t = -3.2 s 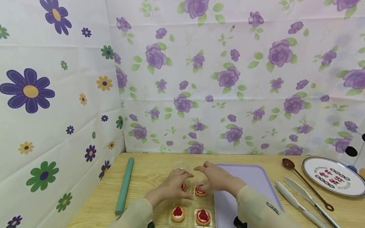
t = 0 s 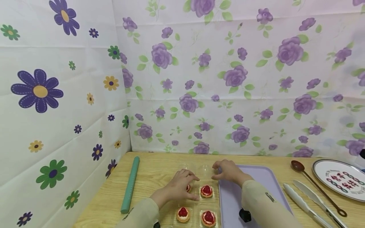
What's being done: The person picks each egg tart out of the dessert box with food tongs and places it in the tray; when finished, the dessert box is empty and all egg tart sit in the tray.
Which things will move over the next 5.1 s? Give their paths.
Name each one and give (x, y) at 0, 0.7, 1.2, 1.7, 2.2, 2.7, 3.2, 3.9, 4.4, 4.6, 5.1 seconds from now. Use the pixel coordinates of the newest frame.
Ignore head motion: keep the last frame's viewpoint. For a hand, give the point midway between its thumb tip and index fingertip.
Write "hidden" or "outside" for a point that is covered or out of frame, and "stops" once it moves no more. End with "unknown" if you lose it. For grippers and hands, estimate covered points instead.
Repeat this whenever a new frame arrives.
left hand: (197, 187) (197, 187) (197, 187) (194, 182) (192, 187) (192, 203) (196, 207) (199, 209) stops
right hand: (209, 171) (210, 174) (210, 175) (213, 170) (219, 168) (233, 177) (257, 191) (293, 208) (308, 204) (313, 204) (322, 214)

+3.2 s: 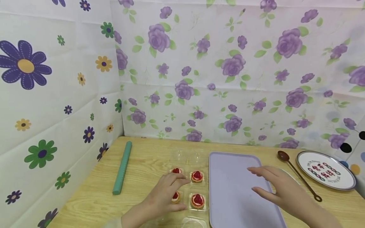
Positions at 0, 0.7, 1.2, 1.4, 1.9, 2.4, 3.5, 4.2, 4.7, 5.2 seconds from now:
white-tipped metal food tongs: (298, 194) (298, 194) (298, 194) (298, 194) (298, 193) (297, 193) (290, 188) (279, 187) (263, 187) (244, 187)
right hand: (246, 178) (276, 194) (289, 190) (294, 190) (300, 200) (300, 200) (294, 191) (282, 191) (264, 188) (243, 187)

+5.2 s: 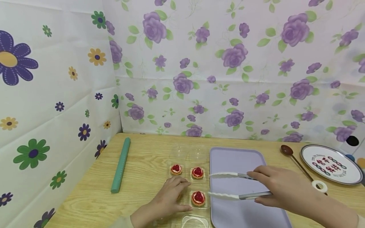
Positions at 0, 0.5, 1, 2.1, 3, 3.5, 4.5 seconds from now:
white-tipped metal food tongs: (246, 186) (236, 189) (226, 189) (222, 190) (227, 184) (238, 181) (264, 192)
egg tart with red topping: (198, 198) (198, 198) (198, 198) (198, 198) (203, 189) (211, 185) (237, 195)
right hand: (245, 185) (233, 188) (227, 189) (224, 190) (228, 185) (239, 183) (267, 194)

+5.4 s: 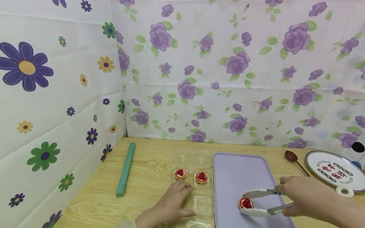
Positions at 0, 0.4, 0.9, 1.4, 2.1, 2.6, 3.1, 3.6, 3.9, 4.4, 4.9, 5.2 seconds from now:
white-tipped metal food tongs: (274, 201) (277, 203) (270, 190) (254, 183) (225, 185) (211, 189) (203, 190) (198, 189) (199, 190) (199, 191) (201, 187) (207, 184)
egg tart with red topping: hidden hidden (177, 199) (177, 199) (177, 199) (177, 199) (177, 199) (177, 199) (177, 198) (178, 198) (179, 194) (183, 190)
left hand: (193, 198) (194, 198) (187, 194) (176, 191) (172, 193) stops
right hand: (275, 201) (279, 205) (272, 194) (255, 185) (225, 184) (211, 188) (206, 190) (200, 190) (202, 191) (199, 190) (203, 188) (208, 185)

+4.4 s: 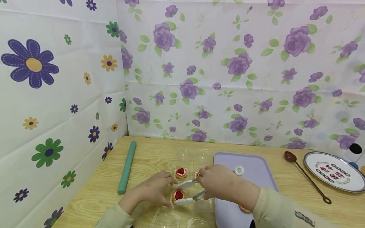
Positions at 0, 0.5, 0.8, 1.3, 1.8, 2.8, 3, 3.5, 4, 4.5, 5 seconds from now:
white-tipped metal food tongs: (200, 189) (203, 186) (208, 182) (222, 183) (237, 187) (257, 200) (259, 201) (258, 204) (260, 205) (263, 205) (260, 192)
egg tart with red topping: (179, 196) (181, 192) (184, 188) (195, 186) (209, 186) (230, 199) (231, 200) (230, 203) stops
left hand: (173, 193) (173, 192) (173, 192) (173, 192) (173, 192) (173, 192) (173, 192) (174, 192) (174, 192) (174, 192) (174, 185)
right hand: (200, 189) (204, 186) (209, 183) (223, 184) (239, 188) (260, 202) (260, 203) (260, 205) (262, 207) (267, 205) (262, 193)

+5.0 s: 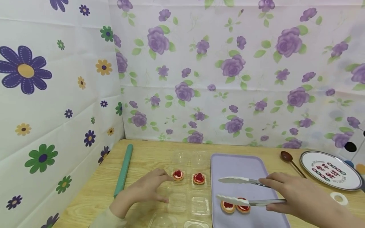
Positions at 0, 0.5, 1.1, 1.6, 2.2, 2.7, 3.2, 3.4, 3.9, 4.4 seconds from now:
white-tipped metal food tongs: (255, 193) (246, 177) (229, 168) (222, 170) (218, 171) (217, 172) (217, 171) (217, 172) (219, 170) (225, 167)
egg tart with red topping: (198, 179) (198, 179) (198, 179) (198, 179) (198, 179) (199, 179) (198, 179) (198, 179) (200, 177) (204, 171)
left hand: (170, 188) (179, 176) (189, 171) (192, 173) (193, 175) stops
right hand: (257, 193) (247, 177) (230, 169) (225, 173) (221, 173) (219, 173) (219, 174) (220, 173) (221, 172) (228, 169)

